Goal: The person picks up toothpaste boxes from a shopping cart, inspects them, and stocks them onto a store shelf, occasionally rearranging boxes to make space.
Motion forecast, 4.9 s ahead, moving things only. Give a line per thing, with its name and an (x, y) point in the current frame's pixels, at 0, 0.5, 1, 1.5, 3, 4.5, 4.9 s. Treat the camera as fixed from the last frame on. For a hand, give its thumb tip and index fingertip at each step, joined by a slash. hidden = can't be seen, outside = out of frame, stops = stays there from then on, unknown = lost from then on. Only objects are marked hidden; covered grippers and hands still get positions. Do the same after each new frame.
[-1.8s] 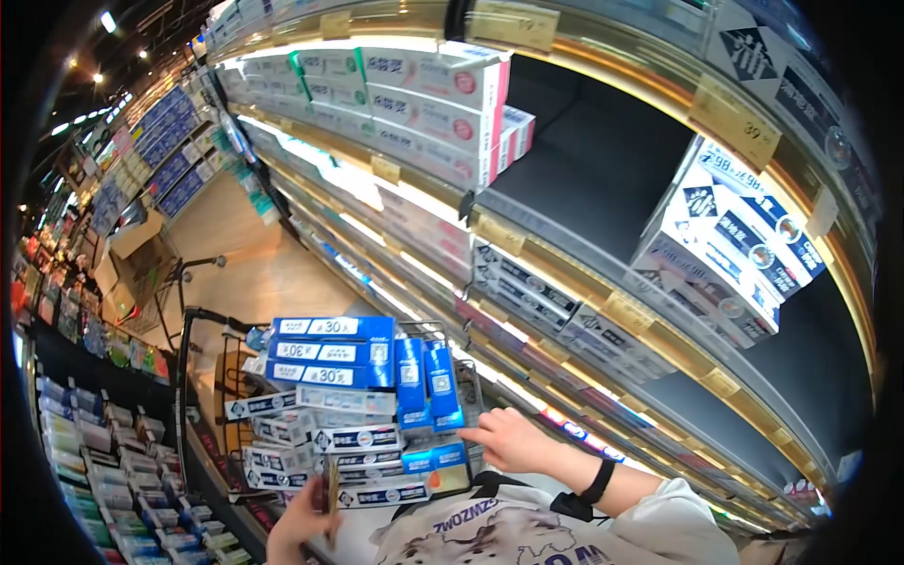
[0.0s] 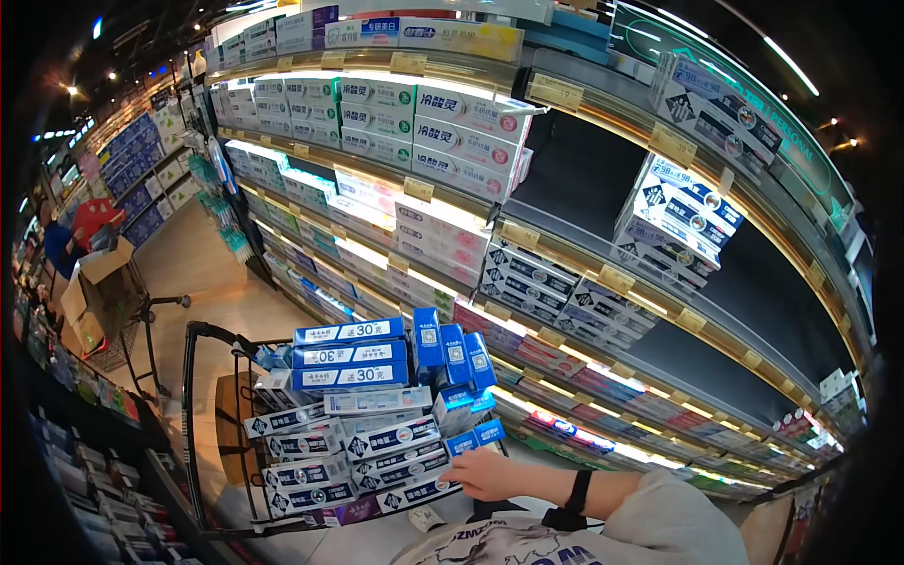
white and navy toothpaste twin pack: (271, 392) (271, 392) (271, 392) (271, 392) (279, 387) (384, 342) (431, 354)
left hand: outside outside outside outside (273, 392)/(277, 385) (331, 383)/(331, 368) (417, 412)/(348, 320)
right hand: (467, 487)/(444, 479) (451, 499)/(426, 490) (449, 500)/(427, 497) (476, 472)/(454, 469) (517, 443)/(504, 438) (430, 343)/(414, 325) (473, 376)/(457, 329)

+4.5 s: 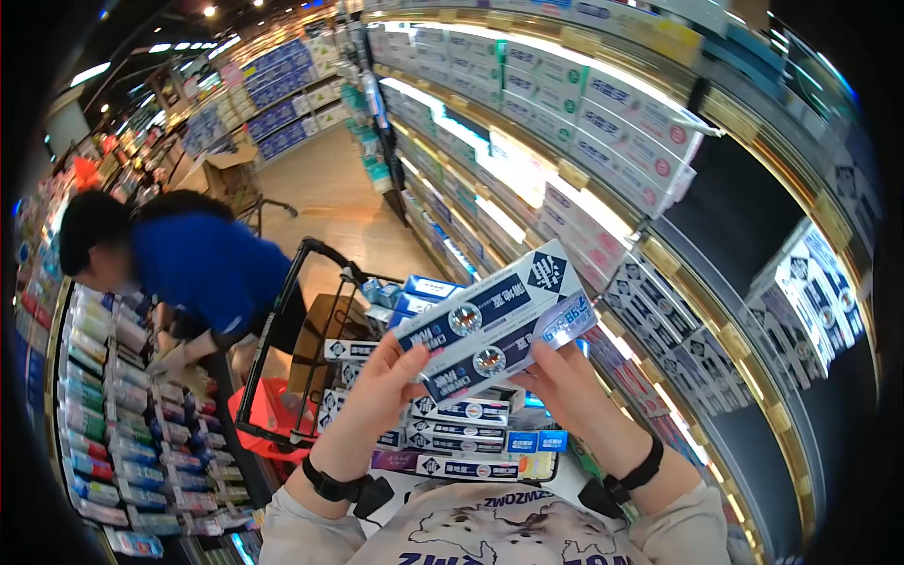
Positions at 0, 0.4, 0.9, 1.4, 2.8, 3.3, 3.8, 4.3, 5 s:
white and navy toothpaste twin pack: (490, 325) (530, 355) (535, 368) (556, 354) (582, 392) (551, 353) (529, 368) (529, 373) (573, 369)
left hand: (421, 347)/(428, 330) (492, 409)/(459, 295) (522, 399)/(524, 343) (506, 363)/(494, 298) (557, 406)/(561, 356) (483, 344)/(480, 307) (456, 327)/(474, 337) (457, 324)/(470, 356) (506, 344)/(516, 318)
right hand: (535, 343)/(526, 317) (562, 394)/(567, 340) (569, 398)/(577, 333) (615, 352)/(604, 327) (604, 359)/(572, 357) (627, 377)/(628, 333) (610, 414)/(621, 348) (615, 414)/(625, 354) (641, 417)/(654, 369)

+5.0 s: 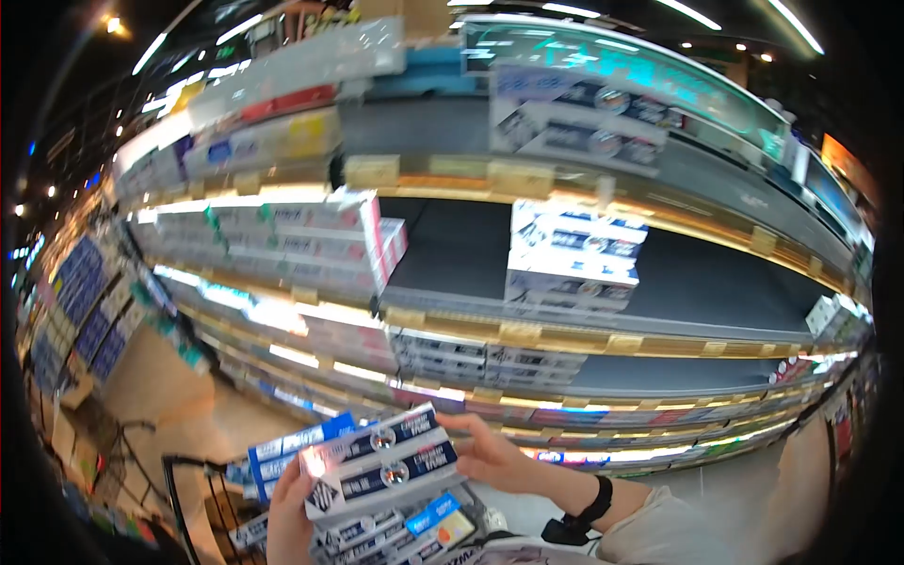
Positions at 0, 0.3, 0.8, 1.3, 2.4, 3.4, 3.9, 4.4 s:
white and navy toothpaste twin pack: (379, 460) (444, 429) (559, 283) (562, 248) (561, 257) (582, 241) stops
left hand: (307, 477)/(310, 451) (391, 465)/(366, 405) (503, 296)/(498, 239) (517, 255)/(515, 220) (534, 264)/(526, 227) (373, 547)/(373, 541) outside (242, 523)/(235, 505)
right hand: (452, 463)/(438, 420) (530, 444)/(535, 382) (642, 319)/(659, 276) (639, 282)/(651, 242) (627, 270)/(645, 232) (454, 487)/(439, 488) (386, 523)/(371, 515) (381, 543)/(366, 534)

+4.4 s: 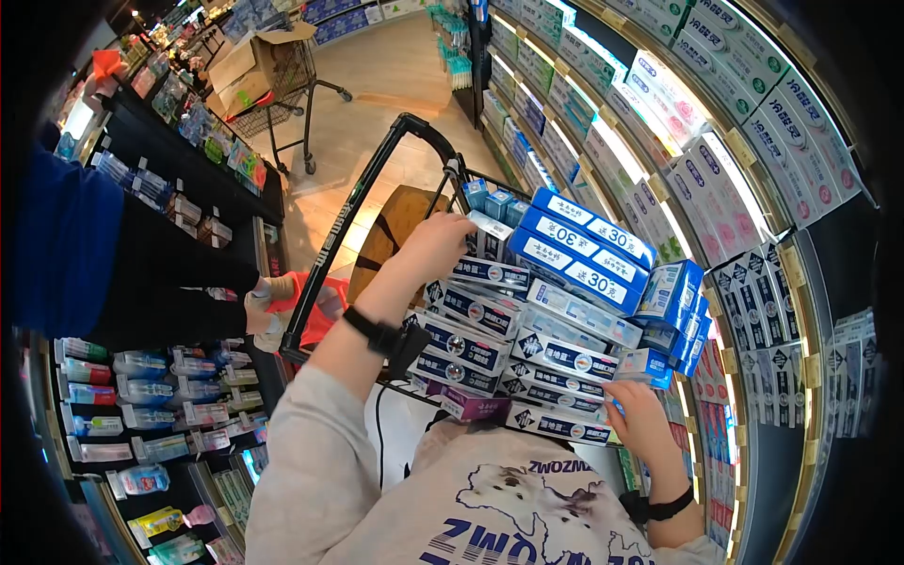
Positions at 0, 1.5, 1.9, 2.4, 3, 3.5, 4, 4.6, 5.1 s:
white and navy toothpaste twin pack: (487, 236) (493, 230) (493, 220) (551, 249) (721, 354) (728, 408) (737, 381) (720, 385) (736, 390)
left hand: (460, 252)/(473, 228) (472, 252)/(484, 223) (478, 229)/(473, 210) (471, 255)/(476, 245) (659, 359)/(642, 262) (715, 373)/(709, 345) (709, 338)/(695, 326) (664, 324)/(668, 328) (687, 374)/(707, 319)
right hand: (609, 409)/(607, 388) (649, 435)/(649, 419) (649, 422)/(647, 405) (652, 386)/(653, 351) (742, 358)/(739, 319) (782, 384)/(773, 345) (769, 412)/(762, 382) (751, 441)/(765, 393) (745, 434)/(771, 395)

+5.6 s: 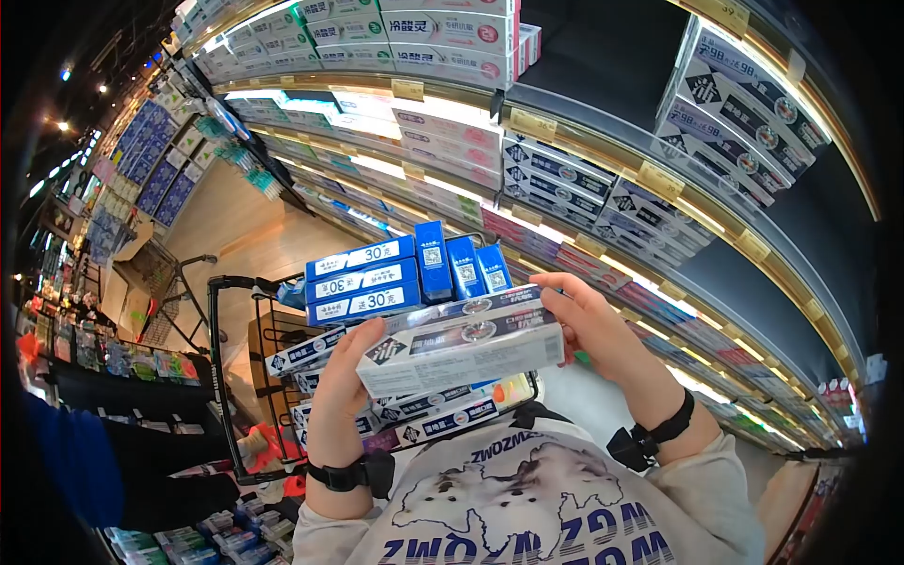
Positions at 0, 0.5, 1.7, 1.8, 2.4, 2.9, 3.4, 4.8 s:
white and navy toothpaste twin pack: (460, 343) (460, 345) (537, 352) (539, 352) (555, 283) (776, 93) hidden hidden
left hand: (372, 321)/(391, 317) (372, 314)/(398, 321) (475, 347)/(487, 324) (476, 349)/(487, 326) (494, 347)/(480, 244) (677, 48)/outside unknown
right hand: (543, 295)/(533, 284) (542, 288)/(536, 294) (529, 300)/(504, 303) (528, 305)/(505, 305) (627, 262)/(616, 227) (827, 199)/(853, 142) unknown

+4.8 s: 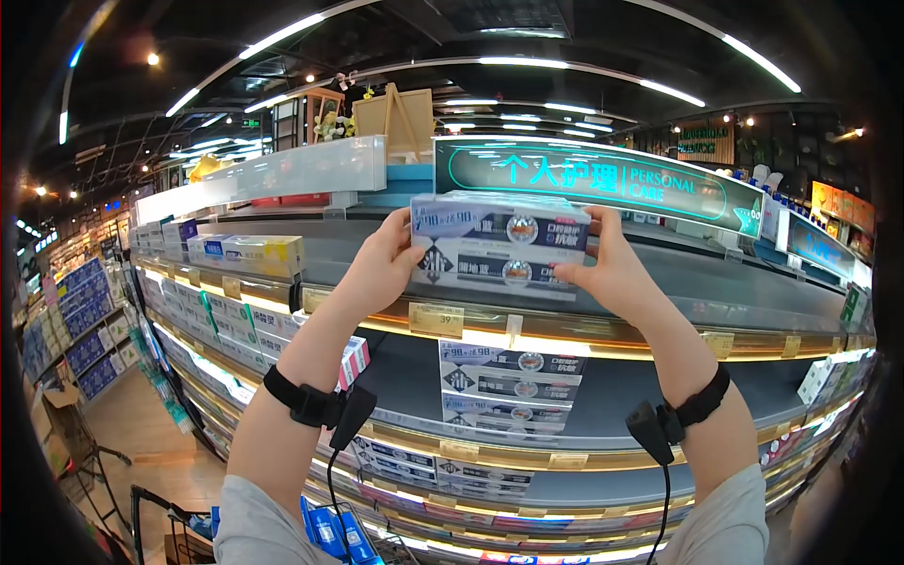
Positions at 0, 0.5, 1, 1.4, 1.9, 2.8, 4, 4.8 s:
left hand: (423, 246)/(424, 215) (429, 263)/(440, 232) (420, 264)/(438, 237) (343, 285)/(337, 223) outside outside outside outside
right hand: (555, 262)/(580, 215) (560, 269)/(579, 229) (557, 270)/(564, 231) (568, 265)/(598, 224) (565, 356)/(570, 322) outside outside outside

